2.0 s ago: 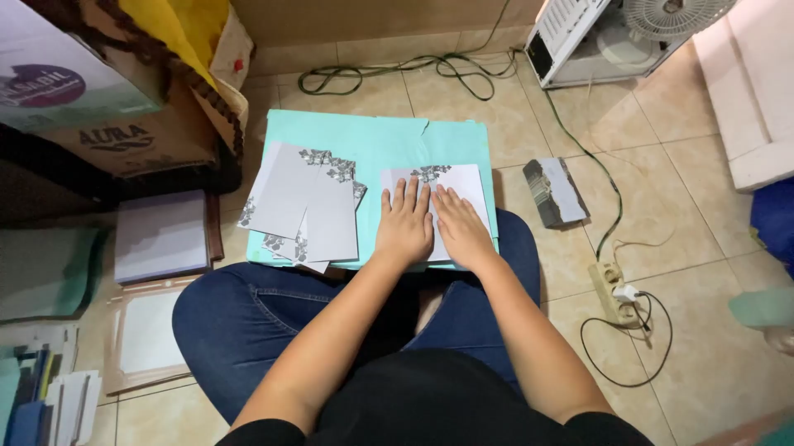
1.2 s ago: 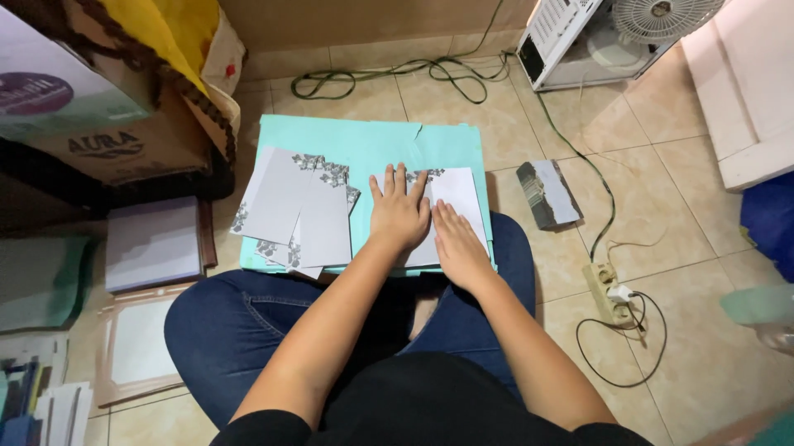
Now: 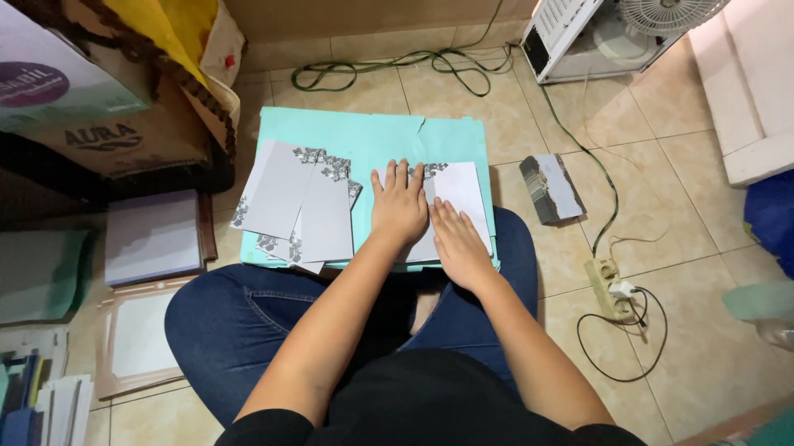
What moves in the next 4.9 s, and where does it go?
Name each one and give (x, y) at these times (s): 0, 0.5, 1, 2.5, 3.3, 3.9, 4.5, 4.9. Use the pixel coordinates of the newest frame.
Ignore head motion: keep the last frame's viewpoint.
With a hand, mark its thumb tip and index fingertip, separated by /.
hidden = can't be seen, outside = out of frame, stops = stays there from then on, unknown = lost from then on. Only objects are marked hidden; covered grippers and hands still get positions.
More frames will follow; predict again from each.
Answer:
left hand: (420, 191)/(420, 167) (418, 190)/(416, 165) (416, 190)/(415, 165) (414, 189)/(413, 165) (414, 191)/(411, 167) (416, 185)/(410, 159) (439, 240)/(436, 204) (417, 263)/(434, 227)
right hand: (438, 234)/(431, 205) (433, 191)/(422, 169) (434, 191)/(428, 166) (431, 185)/(431, 161) (434, 213)/(432, 187) (435, 206)/(434, 178) (445, 199)/(432, 174) (443, 196)/(431, 173)

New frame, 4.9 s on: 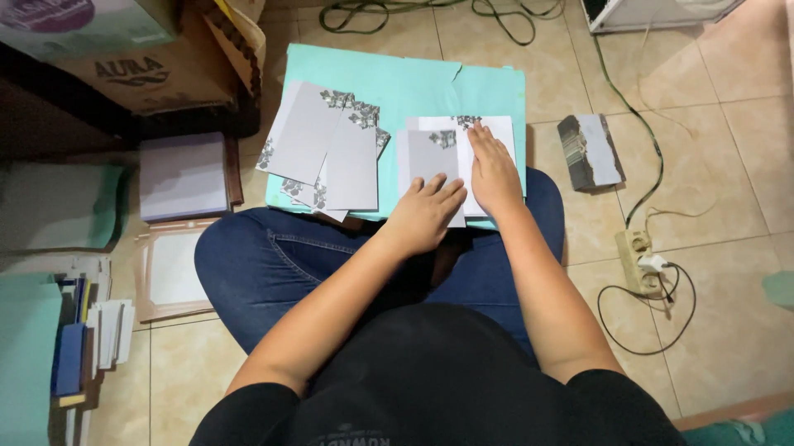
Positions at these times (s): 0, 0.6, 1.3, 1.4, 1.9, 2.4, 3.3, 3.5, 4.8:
grey floral invitation card: (431, 177) (329, 142) stops
grey floral invitation card: (466, 161) (466, 161) (466, 161) (466, 161) (462, 154) (462, 158) (460, 156) (459, 155) (433, 159)
left hand: (443, 223)/(465, 187) (377, 176)/(368, 152) (292, 135)/(260, 125) (284, 144)/(257, 137) (287, 182)/(271, 176) (412, 170)/(413, 150) (476, 169)/(467, 134) (474, 163)/(464, 136) (452, 159)/(452, 127)
right hand: (478, 155)/(468, 129) (471, 155)/(470, 128) (472, 162)/(471, 138) (485, 167)/(500, 144) (496, 149)/(513, 131) (485, 161)/(515, 146) (485, 172)/(518, 159) (504, 167)/(512, 143) (475, 180)/(461, 152)

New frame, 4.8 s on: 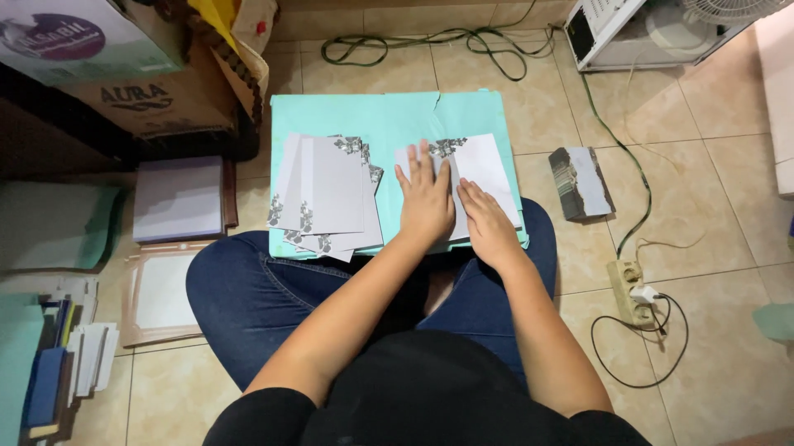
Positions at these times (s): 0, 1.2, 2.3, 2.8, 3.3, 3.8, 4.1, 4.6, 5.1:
left hand: (448, 191)/(447, 161) (447, 179)/(444, 151) (447, 178)/(446, 148) (446, 173)/(442, 146) (444, 173)/(439, 146) (443, 175)/(439, 148) (442, 176)/(439, 149) (457, 233)/(457, 192) (456, 246)/(464, 217)
right hand: (470, 212)/(456, 185) (462, 182)/(448, 154) (467, 202)/(457, 175) (467, 203)/(456, 176) (500, 191)/(516, 171) (518, 226)/(511, 224) (538, 205)/(544, 185) (478, 198)/(464, 178) (473, 195)/(461, 178)

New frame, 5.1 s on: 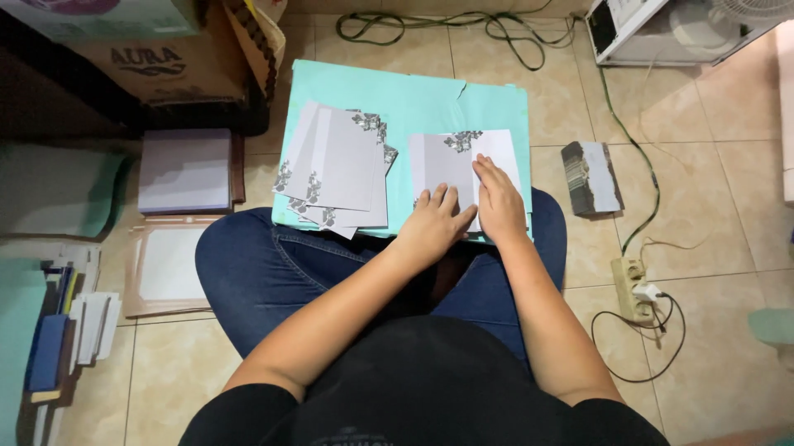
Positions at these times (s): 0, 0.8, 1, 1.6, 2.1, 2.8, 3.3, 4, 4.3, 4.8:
grey floral invitation card: (443, 182) (340, 165) (331, 161) stops
grey floral invitation card: hidden (461, 182) (461, 182) (461, 178) (448, 180) (435, 180) stops
left hand: (464, 234)/(473, 205) (351, 202)/(350, 182) (380, 213)/(385, 193) (476, 182)/(468, 152) (463, 165)/(466, 155) (459, 177)/(456, 146) (452, 160)/(453, 132) stops
right hand: (485, 182)/(474, 164) (470, 185)/(468, 168) (476, 196)/(500, 170) (495, 183)/(509, 161) (495, 187)/(480, 170) (476, 198)/(464, 171) (476, 209)/(465, 178) (476, 204)/(469, 175) (471, 162)/(460, 134) (475, 193)/(473, 165)

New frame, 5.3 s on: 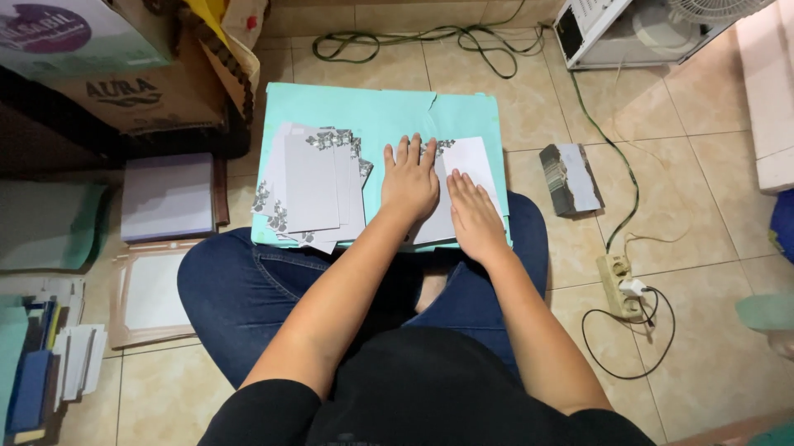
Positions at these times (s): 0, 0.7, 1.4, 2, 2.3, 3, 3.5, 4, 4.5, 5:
grey floral invitation card: (421, 192) (421, 192) (420, 186) (426, 190) (420, 188) (316, 176) stops
left hand: (430, 168)/(430, 142) (430, 167)/(426, 141) (433, 165)/(437, 137) (453, 219)/(455, 188) (456, 248)/(453, 198) (326, 232)/(335, 195) (450, 191)/(452, 164) (451, 171)/(448, 158) (454, 175)/(448, 160) (438, 166)/(434, 151)
right hand: (456, 205)/(449, 176) (457, 216)/(447, 187) (456, 214)/(445, 184) (454, 159)/(445, 135) (467, 156)/(461, 140) (462, 202)/(495, 188) (465, 207)/(496, 189) (456, 214)/(451, 196) (447, 227)/(462, 192) (461, 219)/(461, 194)

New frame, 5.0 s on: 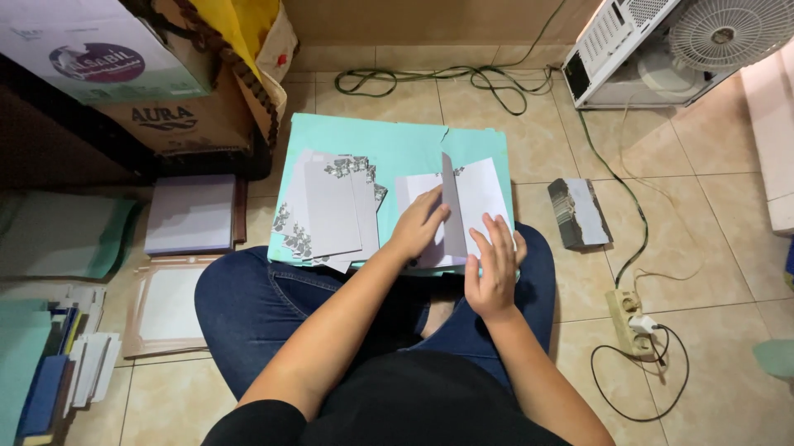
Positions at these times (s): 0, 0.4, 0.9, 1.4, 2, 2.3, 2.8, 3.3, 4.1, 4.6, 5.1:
left hand: (447, 202)/(444, 187) (436, 204)/(415, 162) (446, 216)/(445, 190) (441, 214)/(438, 185) (437, 209)/(435, 180) (437, 207)/(434, 180) (439, 205)/(435, 178) (441, 202)/(444, 177) (439, 201)/(437, 176) (441, 204)/(445, 180) (439, 201)/(439, 176)
right hand: (468, 253)/(468, 229) (453, 250)/(452, 226) (466, 246)/(449, 219) (457, 212)/(445, 185) (450, 193)/(440, 168) (458, 231)/(450, 203) (454, 192)/(445, 168) (465, 256)/(455, 226) (467, 244)/(464, 216) (456, 211)/(451, 185) (462, 221)/(449, 194)

